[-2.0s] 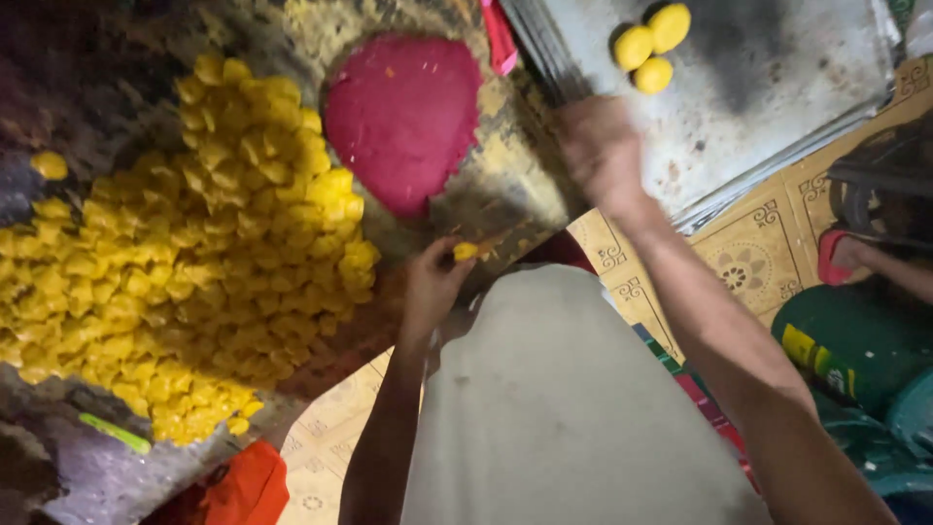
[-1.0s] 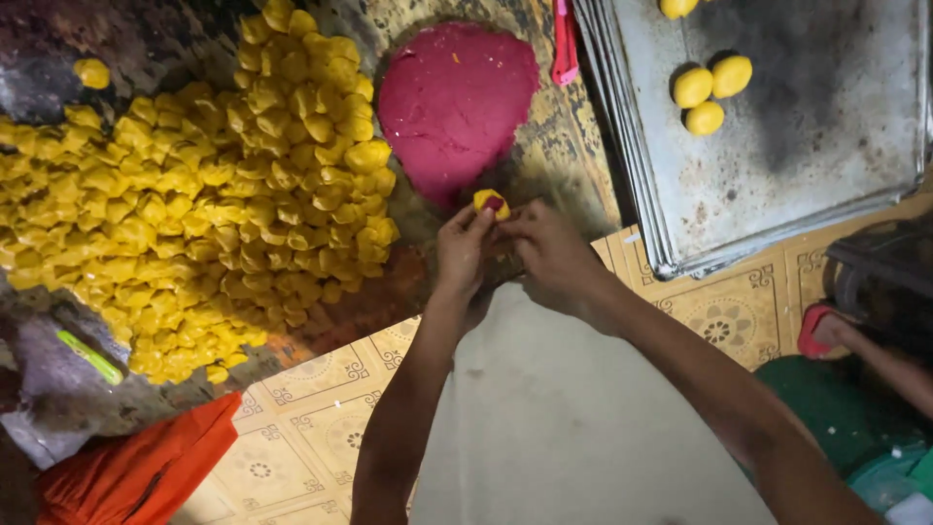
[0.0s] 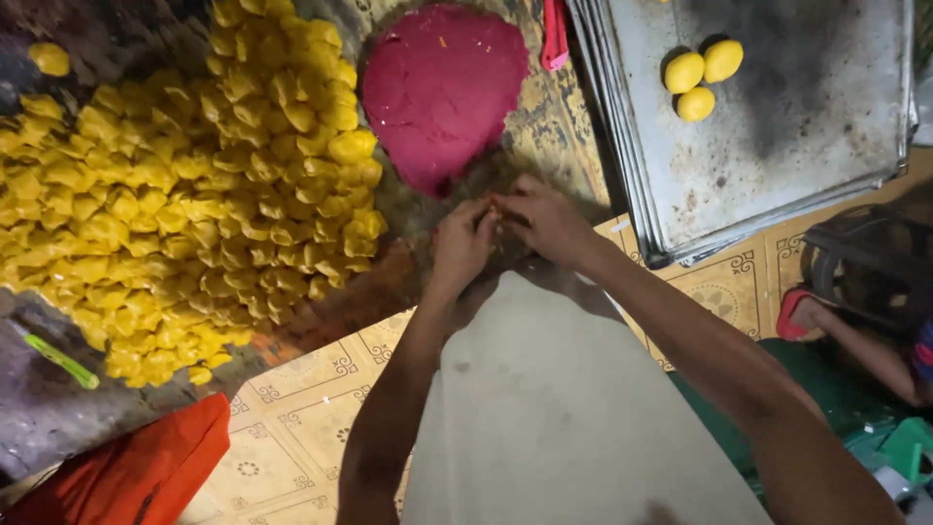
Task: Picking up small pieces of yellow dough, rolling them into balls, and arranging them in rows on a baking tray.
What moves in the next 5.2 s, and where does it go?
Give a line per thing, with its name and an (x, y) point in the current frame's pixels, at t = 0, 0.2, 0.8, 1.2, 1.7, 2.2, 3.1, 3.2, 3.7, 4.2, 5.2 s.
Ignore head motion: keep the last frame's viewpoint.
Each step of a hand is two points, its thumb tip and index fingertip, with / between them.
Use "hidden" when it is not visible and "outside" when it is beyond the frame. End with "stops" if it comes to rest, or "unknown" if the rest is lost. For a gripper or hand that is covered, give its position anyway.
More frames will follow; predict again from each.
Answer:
yellow dough piece: (494, 214) (510, 224) (522, 217) (701, 125) (710, 87) stops
yellow dough piece: hidden hidden hidden hidden hidden (425, 253) (481, 204) (492, 207) (494, 201) (566, 163) (767, 57)
left hand: (496, 223)/(497, 202) (503, 232)/(508, 213) (508, 204)/(508, 173) (509, 244)/(512, 225) (332, 220)/(320, 200) (427, 269)/(410, 235) (478, 210)/(473, 196) (497, 223)/(491, 205) (490, 219)/(489, 200) (497, 221)/(499, 200) (497, 235)/(498, 214)
right hand: (507, 228)/(499, 210) (518, 225)/(518, 218) (532, 224)/(532, 203) (719, 141)/(723, 133) (665, 154)/(665, 130) (504, 119)/(496, 92) (500, 212)/(485, 194) (497, 216)/(487, 200) (496, 216)/(493, 206) (500, 218)/(502, 210) (768, 84)/(790, 56)

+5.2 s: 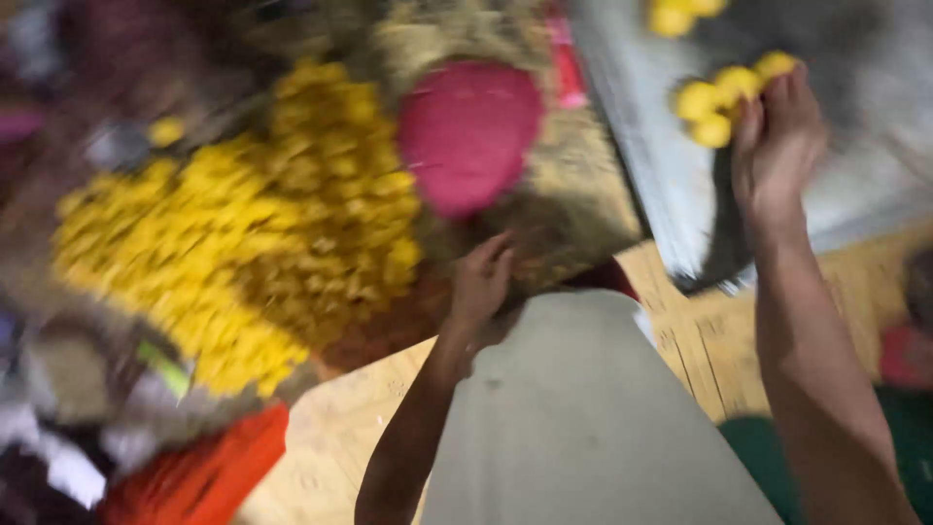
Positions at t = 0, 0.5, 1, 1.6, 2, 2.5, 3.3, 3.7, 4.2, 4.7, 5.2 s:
yellow dough piece: (776, 69) (724, 58) stops
yellow dough piece: hidden hidden (472, 275) (469, 221) (487, 227) (494, 230) (529, 231) (677, 142) (712, 89) stops
yellow dough piece: hidden hidden hidden hidden hidden hidden hidden hidden hidden (396, 247) (432, 241)
left hand: (505, 253)/(506, 234) (334, 178)/(320, 170) (473, 286)/(465, 267) (461, 224)/(458, 213) (490, 235)/(484, 214) (498, 244)/(498, 224) (519, 250)/(521, 229) (507, 241)/(511, 220) (352, 207)/(346, 192) (399, 248)/(389, 231) (444, 248)/(438, 235)
right hand: (761, 97)/(781, 69) (542, 208)/(539, 190) (458, 188)/(461, 187) (488, 251)/(469, 233) (485, 240)/(482, 220) (503, 239)/(497, 228) (529, 228)/(531, 217) (670, 153)/(677, 145) (705, 128)/(702, 106) (468, 182)/(465, 169) (460, 234)/(458, 230)

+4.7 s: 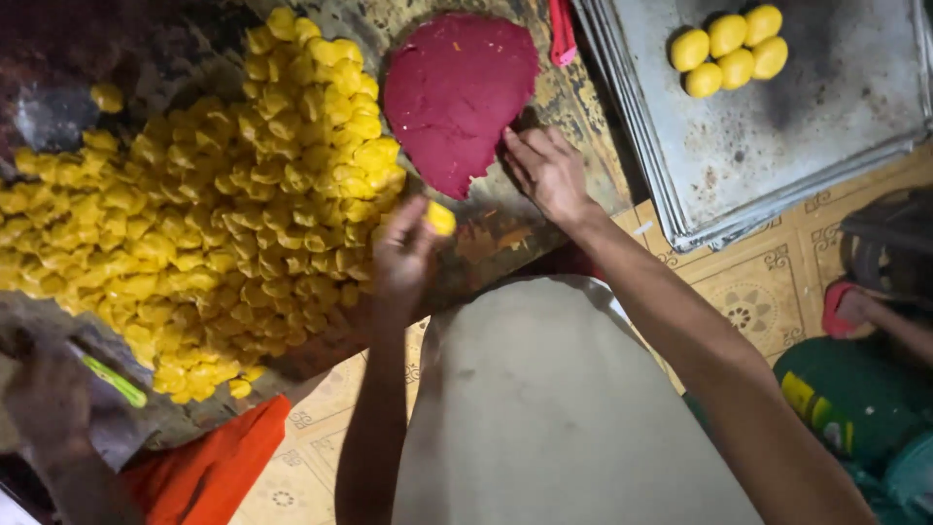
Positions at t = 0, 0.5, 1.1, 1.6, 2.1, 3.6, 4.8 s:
yellow dough piece: (439, 219) (466, 215) (527, 206) (530, 205) hidden (808, 24) (808, 24)
left hand: (432, 220)/(422, 201) (474, 223)/(467, 209) (528, 223)/(521, 199) (528, 218)/(526, 198) (544, 238)/(546, 205) (312, 160)/(309, 144) (490, 204)/(480, 190)
right hand: (509, 153)/(506, 139) (498, 209)/(494, 204) (531, 216)/(526, 201) (538, 213)/(534, 206) (545, 224)/(540, 214) (637, 158)/(634, 143) (515, 209)/(504, 195)

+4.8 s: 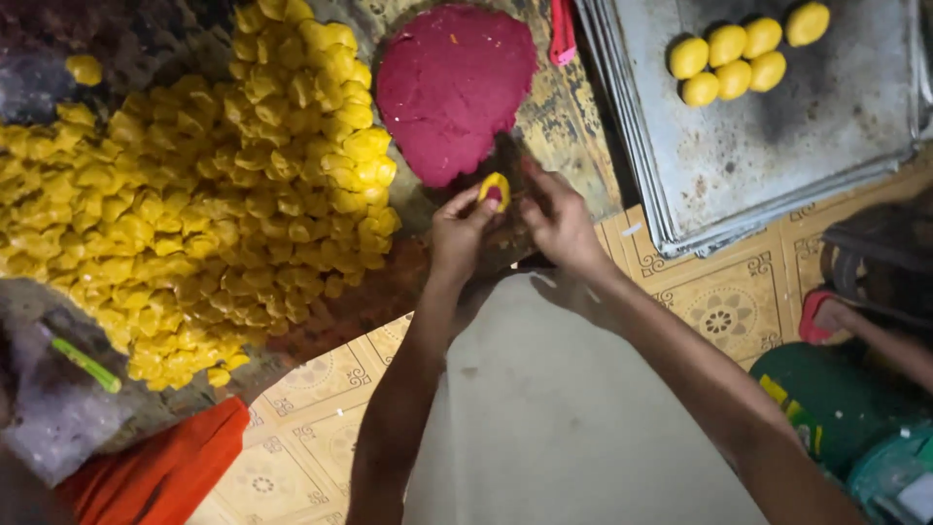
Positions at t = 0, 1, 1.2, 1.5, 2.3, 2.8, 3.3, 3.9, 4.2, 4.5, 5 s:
yellow dough piece: (494, 191) (514, 211) (522, 209) (535, 206) (875, 72) (796, 63) stops
yellow dough piece: hidden hidden hidden hidden hidden hidden (440, 245) (471, 187) (489, 197) (489, 197) (492, 213)
left hand: (495, 202)/(484, 188) (514, 219)/(516, 203) (521, 217)/(522, 203) (539, 240)/(533, 198) (514, 210)/(514, 191) (276, 114)/(267, 104) (459, 259)/(444, 232) (476, 192)/(472, 186) (490, 209)/(482, 185) (491, 216)/(488, 194) (488, 217)/(492, 203)
right hand: (522, 207)/(511, 193) (524, 219)/(519, 211) (526, 218)/(521, 207) (545, 209)/(541, 199) (855, 101)/(872, 71) (565, 167)/(561, 157) (475, 126)/(478, 119) (496, 213)/(484, 193) (493, 210)/(489, 183) (492, 207)/(486, 177) (503, 220)/(496, 212)

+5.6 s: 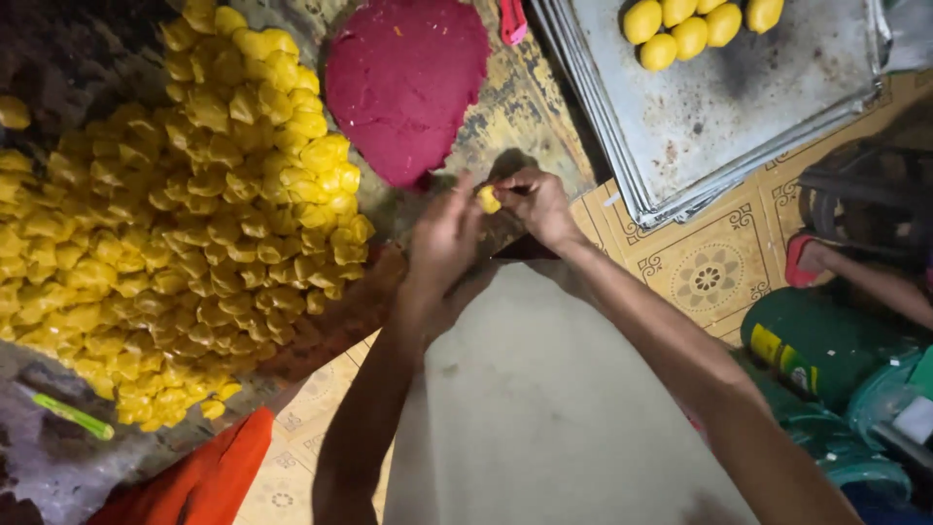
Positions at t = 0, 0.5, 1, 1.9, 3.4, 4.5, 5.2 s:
yellow dough piece: (488, 198) (694, 49) (719, 28) outside stops
yellow dough piece: hidden hidden hidden (427, 239) (476, 217) (817, 20) (758, 19)
left hand: (481, 209)/(473, 176) (462, 243)/(457, 223) (327, 248)/(302, 229) (419, 244)/(415, 238) (463, 222)/(463, 208) (507, 223)/(513, 195) (312, 175)/(306, 172)
right hand: (493, 197)/(495, 187) (715, 69)/(716, 58) (760, 46)/(758, 40) (422, 197)/(427, 198) (476, 213)/(472, 210) (850, 33)/(871, 3) (501, 160)/(498, 155)

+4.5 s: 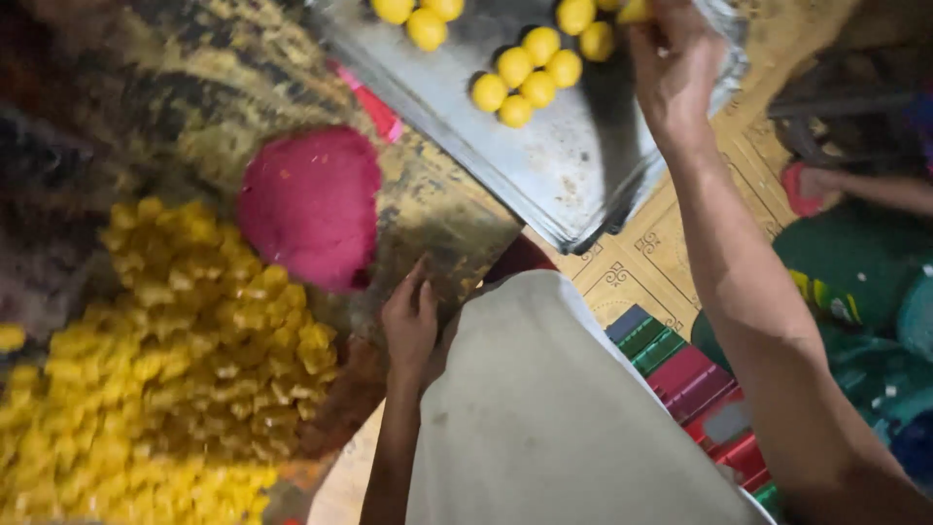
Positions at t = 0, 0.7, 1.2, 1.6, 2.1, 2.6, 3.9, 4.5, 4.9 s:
yellow dough piece: (634, 10) (588, 25) (588, 25) (588, 25) (588, 25) (588, 25) (588, 25) hidden hidden
yellow dough piece: hidden hidden (352, 332) (344, 281) (358, 286) (368, 307) (427, 242) outside outside
left hand: (427, 290)/(423, 264) (238, 314)/(231, 314) (359, 347)/(350, 327) (353, 291)/(345, 279) (367, 290)/(360, 274) (367, 303)/(358, 288) (384, 284)/(376, 265) (654, 0)/outside outside
right hand: (640, 32)/(643, 5) (392, 244)/(393, 237) (325, 212)/(327, 213) (351, 294)/(337, 290) (359, 297)/(352, 282) (374, 315)/(354, 303) (433, 252)/(431, 236) (710, 13)/outside outside

